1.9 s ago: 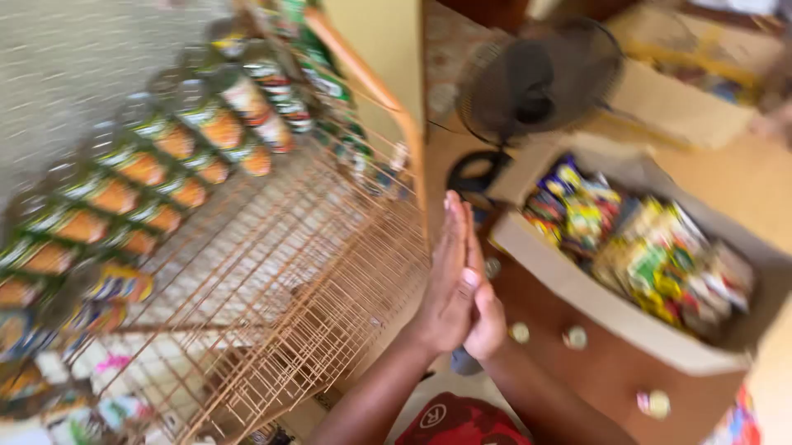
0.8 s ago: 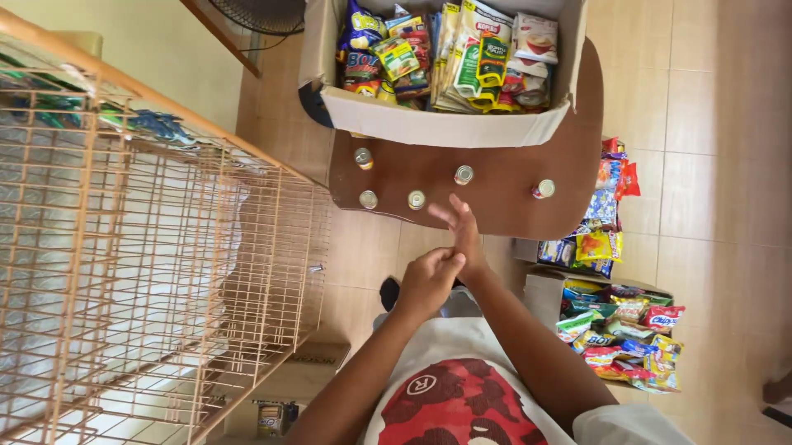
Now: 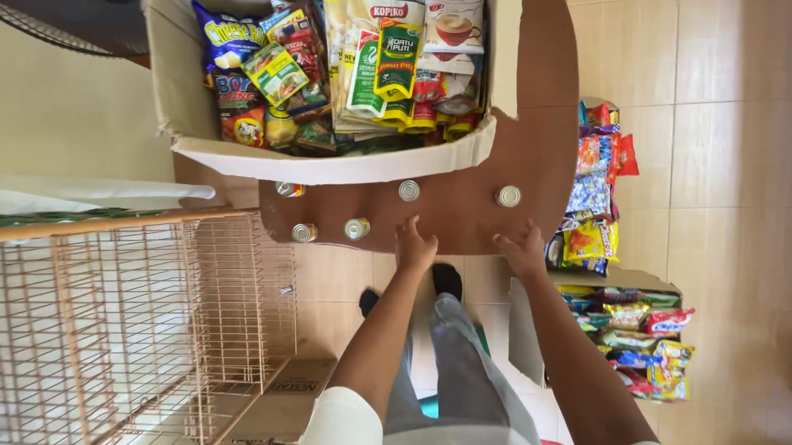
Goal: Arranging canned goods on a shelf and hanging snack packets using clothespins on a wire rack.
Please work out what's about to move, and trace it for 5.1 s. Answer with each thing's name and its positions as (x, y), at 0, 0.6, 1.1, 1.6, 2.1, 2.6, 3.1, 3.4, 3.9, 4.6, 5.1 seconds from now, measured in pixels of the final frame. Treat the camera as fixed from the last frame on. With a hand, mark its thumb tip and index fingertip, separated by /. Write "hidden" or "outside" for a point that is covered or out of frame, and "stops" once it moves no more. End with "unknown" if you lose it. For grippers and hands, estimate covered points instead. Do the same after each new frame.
small orange-red Lucky 7 can: (408, 190) (428, 211) (418, 293) (353, 349) (288, 357) (292, 377) (258, 429) outside outside outside outside
small orange-red Lucky 7 can: (507, 197) (505, 202) (434, 251) (334, 324) (265, 335) (268, 356) (209, 436) outside outside outside outside
small orange-red Lucky 7 can: (304, 232) (304, 232) (304, 232) (304, 232) (302, 258) (265, 319) (194, 388) (158, 416) outside outside outside
left hand: (433, 236)/(414, 214) (430, 223)/(422, 196) (418, 298)/(415, 276) (364, 327)/(356, 307) (290, 340)/(290, 330) (298, 358)/(293, 337) (274, 409)/(262, 380) (248, 436)/(241, 407) outside outside outside
right hand: (495, 236)/(525, 220) (491, 212)/(510, 190) (443, 251)/(434, 233) (349, 319)/(331, 292) (308, 264)/(298, 241) (267, 321)/(273, 292) (165, 407)/(177, 361) outside/(130, 392) outside outside outside

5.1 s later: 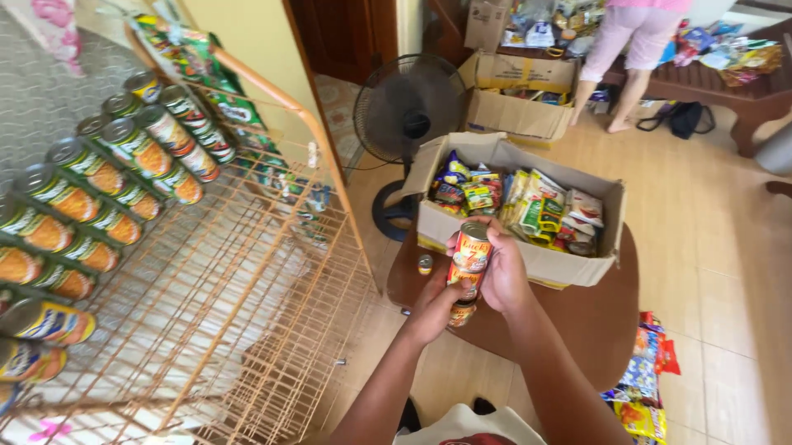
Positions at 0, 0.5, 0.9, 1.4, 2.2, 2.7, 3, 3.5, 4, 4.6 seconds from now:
small orange-red Lucky 7 can: (460, 310) (343, 337) (253, 343) (218, 288) (146, 282) hidden hidden hidden hidden hidden
small orange-red Lucky 7 can: (465, 281) (334, 307) (232, 312) (170, 261) (116, 234) (137, 235) (146, 234) (147, 238) (135, 249) (130, 262)
small orange-red Lucky 7 can: (471, 247) (334, 268) (220, 271) (135, 223) (74, 200) (87, 171) (89, 174) (103, 205) (125, 222) (134, 229)
left hand: (468, 283)/(471, 265) (338, 307)/(344, 288) (235, 310)/(242, 291) (187, 263)/(179, 257) (135, 236)/(125, 223) (153, 233)/(129, 233) (158, 242)/(132, 242) (161, 246)/(133, 252) (155, 257)/(114, 255) (151, 272)/(113, 263)
right hand: (493, 231)/(467, 223) (345, 246)/(317, 245) (220, 239)/(188, 253) (110, 224)/(103, 212) (38, 199)/(43, 190) (57, 184)/(57, 155) (61, 188)/(63, 162) (89, 229)/(81, 188) (123, 240)/(106, 206) (134, 244)/(118, 217)

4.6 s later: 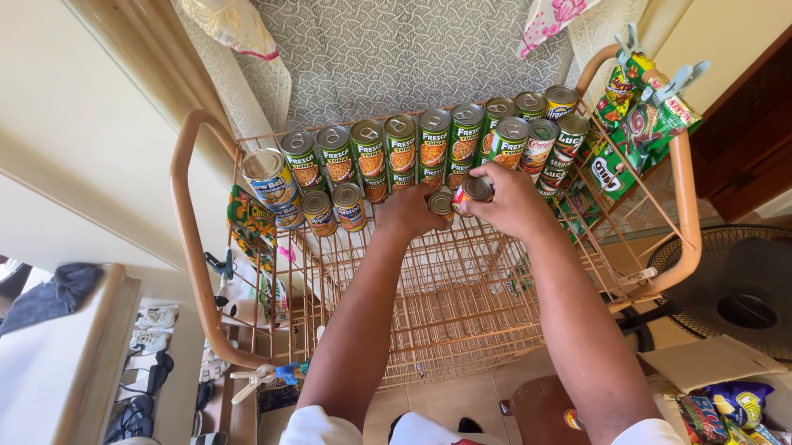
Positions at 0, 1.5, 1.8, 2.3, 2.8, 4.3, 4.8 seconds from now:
small orange-red Lucky 7 can: (473, 194) (450, 207) (456, 202) (458, 195) stops
left hand: (446, 229)/(430, 194) (445, 225)/(420, 202) (443, 219)/(423, 202) stops
right hand: (464, 206)/(474, 176) (457, 223)/(475, 211) (457, 214)/(472, 217) (460, 207)/(476, 212) (462, 219)/(488, 223) (468, 208)/(478, 218) (464, 210)/(479, 219)

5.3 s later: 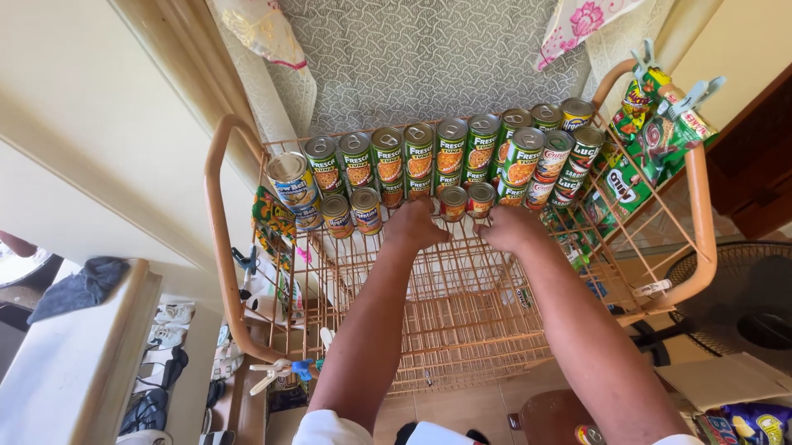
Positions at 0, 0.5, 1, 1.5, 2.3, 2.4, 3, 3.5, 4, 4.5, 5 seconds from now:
small orange-red Lucky 7 can: hidden (434, 230) (436, 225) (428, 210) stops
left hand: (448, 242)/(430, 210) (452, 226)/(445, 209) (445, 215)/(440, 194) (420, 217)/(421, 192) (420, 216)/(419, 195) (421, 214)/(417, 194) (420, 212)/(417, 194) (419, 216)/(421, 197) (423, 214)/(425, 201) stops
right hand: (476, 231)/(492, 226) (464, 223)/(465, 212) (442, 234)/(448, 207) (464, 208)/(463, 198) (462, 223)/(463, 203) (462, 224)/(464, 203) (461, 226)/(462, 202) (468, 221)/(471, 198) (481, 216)/(480, 194) stops

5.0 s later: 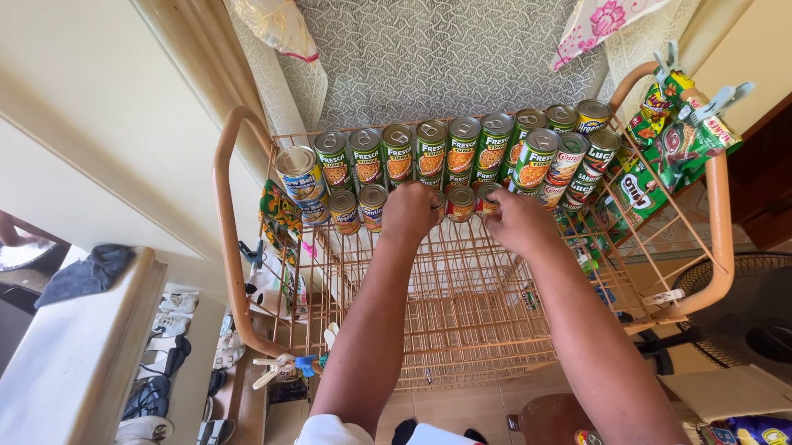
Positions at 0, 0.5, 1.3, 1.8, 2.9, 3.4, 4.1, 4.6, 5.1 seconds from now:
red and yellow pull-tab can: (589, 438) (589, 438) (589, 438) (589, 438) (589, 438) (589, 438) (575, 433) outside outside
left hand: (432, 210)/(433, 206) (432, 209)/(438, 200) (443, 196)/(446, 173) (471, 178)/(467, 163) outside outside outside outside outside
right hand: (486, 222)/(490, 198) (472, 232)/(469, 201) (475, 213)/(473, 200) (468, 204)/(479, 208) outside outside outside outside outside

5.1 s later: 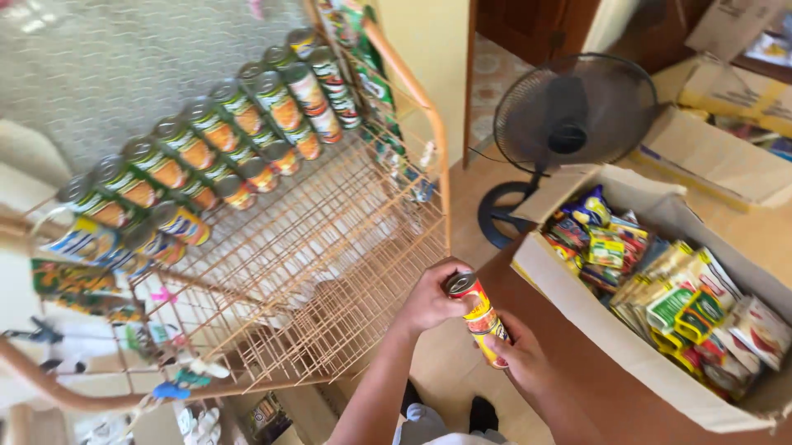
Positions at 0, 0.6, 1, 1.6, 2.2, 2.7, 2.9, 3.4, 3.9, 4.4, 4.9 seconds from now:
red and yellow pull-tab can: (470, 298) (342, 255) (240, 230) (169, 184) (158, 194) (175, 203) (172, 201) (173, 201) (193, 194) (194, 190) (200, 189)
yellow-labelled can: (491, 339) (348, 301) (227, 285) (172, 239) (144, 232) (170, 232) (167, 231) (168, 229) (182, 223) stops
left hand: (474, 302)/(472, 281) (299, 279)/(297, 241) (154, 248)/(160, 213) (103, 215)/(79, 172) (121, 215)/(106, 182) (135, 211)/(108, 186) (124, 209)/(96, 185) (124, 211)/(105, 193) (171, 262)/(164, 259) (177, 244)/(181, 224) (178, 249)/(181, 235)
right hand: (487, 337)/(479, 322) (327, 308)/(332, 272) (211, 293)/(216, 245) (159, 244)/(156, 201) (134, 244)/(110, 185) (165, 244)/(161, 204) (168, 239)/(156, 204) (166, 242)/(157, 207) (188, 223)/(172, 192) stops

